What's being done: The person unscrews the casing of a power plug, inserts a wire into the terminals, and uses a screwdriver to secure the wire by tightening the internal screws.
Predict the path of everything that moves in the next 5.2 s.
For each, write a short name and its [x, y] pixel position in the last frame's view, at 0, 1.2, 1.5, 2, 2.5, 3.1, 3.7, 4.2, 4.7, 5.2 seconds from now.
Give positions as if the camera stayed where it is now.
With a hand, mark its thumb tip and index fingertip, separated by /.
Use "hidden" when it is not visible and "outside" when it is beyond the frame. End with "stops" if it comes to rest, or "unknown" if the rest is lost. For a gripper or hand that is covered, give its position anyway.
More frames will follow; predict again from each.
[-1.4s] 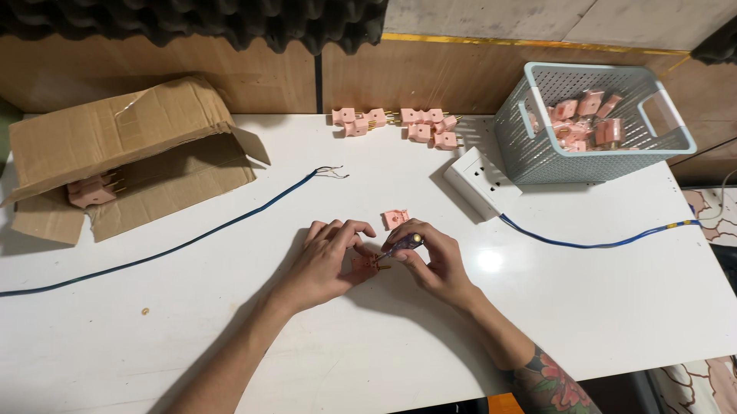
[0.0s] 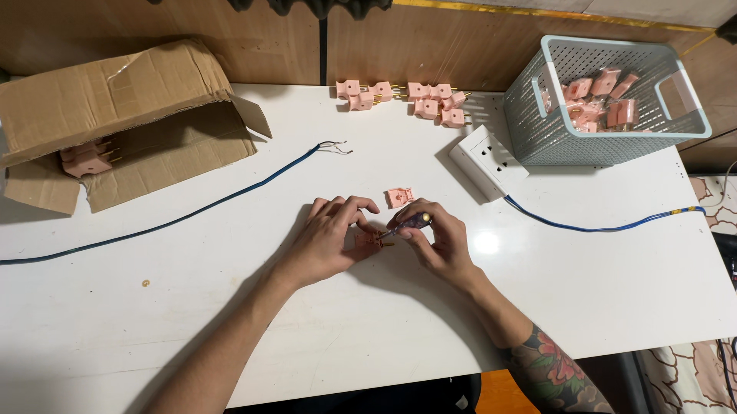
clear-handled screwdriver: [404, 225] [385, 229] [388, 230] [387, 223] [394, 223] [404, 224] [428, 186] [441, 163] [435, 173] [435, 173]
pink plug cover: [400, 198] [400, 198] [400, 198] [400, 198] [400, 198] [400, 198] [400, 198] [400, 198] [394, 198] [376, 204]
left hand: [378, 248]/[376, 215] [373, 245]/[372, 215] [374, 246]/[372, 217] [376, 246]/[372, 213] [375, 254]/[371, 215] [382, 253]/[376, 217] [388, 253]/[380, 218] [338, 202]/[321, 169] [333, 194]/[327, 176] [385, 229]/[374, 194]
right hand: [399, 229]/[400, 219] [404, 228]/[387, 215] [395, 227]/[389, 215] [386, 232]/[381, 214] [387, 236]/[372, 225] [413, 222]/[394, 201] [402, 226]/[392, 221] [453, 178]/[456, 169] [400, 199]/[392, 182] [394, 207]/[387, 198]

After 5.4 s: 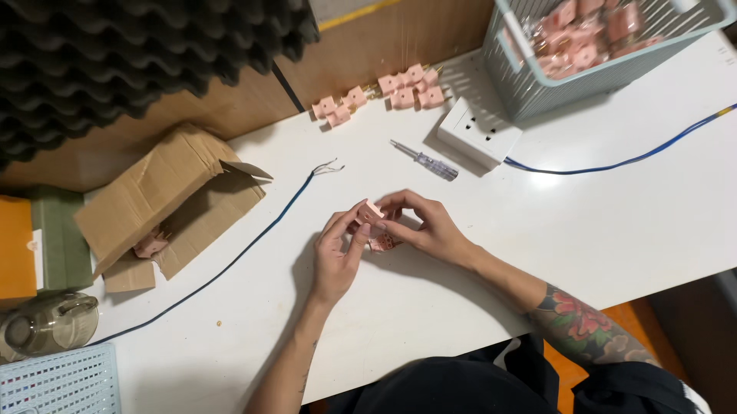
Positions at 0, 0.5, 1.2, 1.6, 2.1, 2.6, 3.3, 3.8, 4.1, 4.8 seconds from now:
pink plug body with brass pins: [381, 241] [381, 240] [385, 239] [384, 237] [382, 233] [357, 202] [335, 196] [340, 200] [356, 218] [347, 213]
pink plug cover: [370, 213] [381, 226] [383, 237] [382, 236] [381, 232] [355, 202] [333, 195] [338, 201] [353, 218] [344, 213]
left hand: [368, 228]/[364, 202] [391, 262]/[352, 194] [376, 259]/[360, 200] [373, 255]/[364, 202] [373, 249]/[367, 209] [342, 220]/[336, 216] [323, 212]/[318, 214] [327, 215]/[326, 220] [340, 226]/[349, 232] [334, 234]/[337, 231]
right hand: [380, 228]/[377, 206] [387, 243]/[384, 218] [389, 254]/[387, 230] [388, 254]/[379, 230] [388, 252]/[378, 235] [379, 221]/[372, 201] [362, 210]/[360, 206] [367, 213]/[367, 210] [360, 215]/[361, 212] [372, 198]/[363, 176]

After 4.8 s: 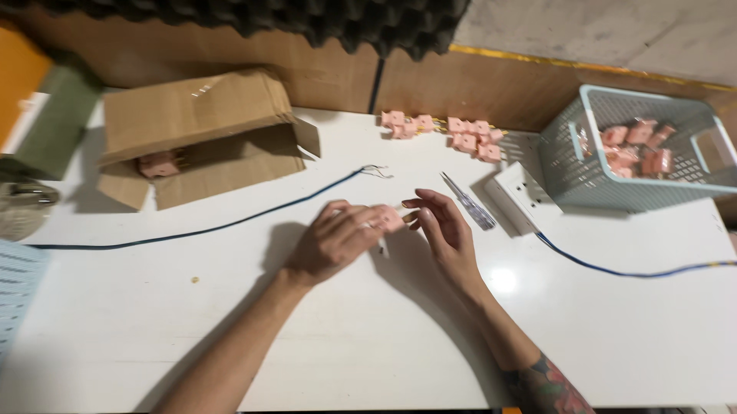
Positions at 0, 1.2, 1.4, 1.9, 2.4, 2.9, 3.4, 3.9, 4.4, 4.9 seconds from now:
clear-handled screwdriver: [469, 202] [469, 202] [469, 202] [469, 202] [468, 201] [431, 219] [401, 224] [398, 226] [399, 227] [390, 228]
pink plug body with brass pins: [389, 220] [400, 221] [400, 224] [397, 228] [382, 210] [361, 195] [367, 200] [368, 203] [367, 202] [361, 201]
pink plug cover: [389, 217] [399, 218] [399, 222] [396, 227] [382, 210] [361, 195] [367, 200] stops
left hand: [383, 230]/[386, 230] [397, 233]/[396, 211] [397, 236]/[399, 214] [398, 242]/[398, 217] [378, 219]/[371, 196] [360, 206]/[353, 186] [366, 213]/[359, 188] [368, 216]/[360, 190] [367, 216]/[360, 190] [360, 214]/[354, 197]
right hand: [424, 214]/[420, 191] [405, 232]/[402, 229] [404, 232]/[400, 231] [404, 231]/[407, 218] [465, 203]/[478, 183] [427, 222]/[436, 211] [421, 233]/[416, 227] [419, 236]/[410, 231] [415, 238]/[411, 229] [400, 247]/[408, 230]

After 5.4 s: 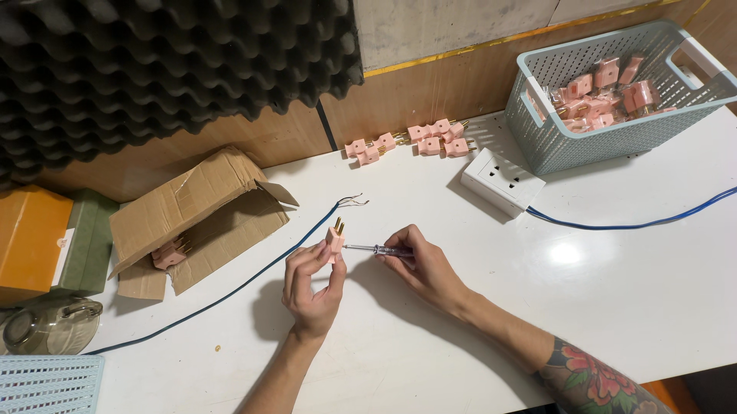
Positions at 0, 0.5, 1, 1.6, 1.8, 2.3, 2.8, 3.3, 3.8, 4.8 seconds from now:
left hand: [335, 253]/[330, 252] [337, 252]/[325, 247] [343, 244]/[334, 235] [342, 245]/[331, 237] [342, 247]/[330, 238] [342, 246]/[330, 239] [345, 245]/[333, 237] [342, 247]/[337, 244] [342, 245]/[336, 243] [342, 244]/[332, 235]

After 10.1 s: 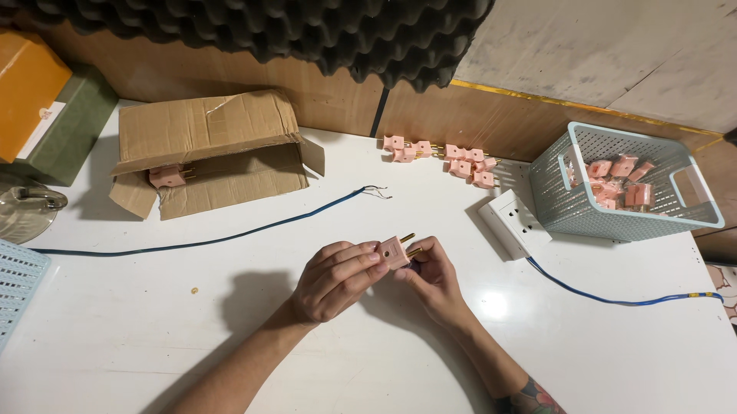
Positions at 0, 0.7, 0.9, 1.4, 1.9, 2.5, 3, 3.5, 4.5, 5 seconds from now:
clear-handled screwdriver: [412, 263] [403, 261] [404, 263] [405, 257] [405, 256] [401, 255] [402, 260] [415, 226] [423, 232] [423, 232]
pink plug body with brass pins: [394, 254] [394, 249] [393, 249] [392, 246] [388, 242] [390, 241] [390, 240] [384, 234] [221, 159] hidden
pink plug cover: [391, 253] [392, 247] [392, 248] [391, 244] [387, 240] [388, 240] [389, 239] [382, 232] [221, 158] hidden
left hand: [382, 258]/[388, 265] [383, 254]/[387, 257] [385, 255]/[387, 257] [383, 252]/[386, 257] [378, 247]/[381, 254] [379, 246]/[382, 252] [379, 247]/[383, 252] [366, 237]/[380, 244] [343, 208]/[317, 172] [341, 211]/[323, 179]
right hand: [398, 270]/[405, 257] [407, 257]/[394, 272] [399, 268]/[402, 262] [398, 266]/[405, 256] [406, 262]/[404, 256] [408, 256]/[393, 257] [410, 255]/[394, 278] [426, 238]/[419, 225] [218, 162]/[232, 152] [237, 150]/[244, 144]

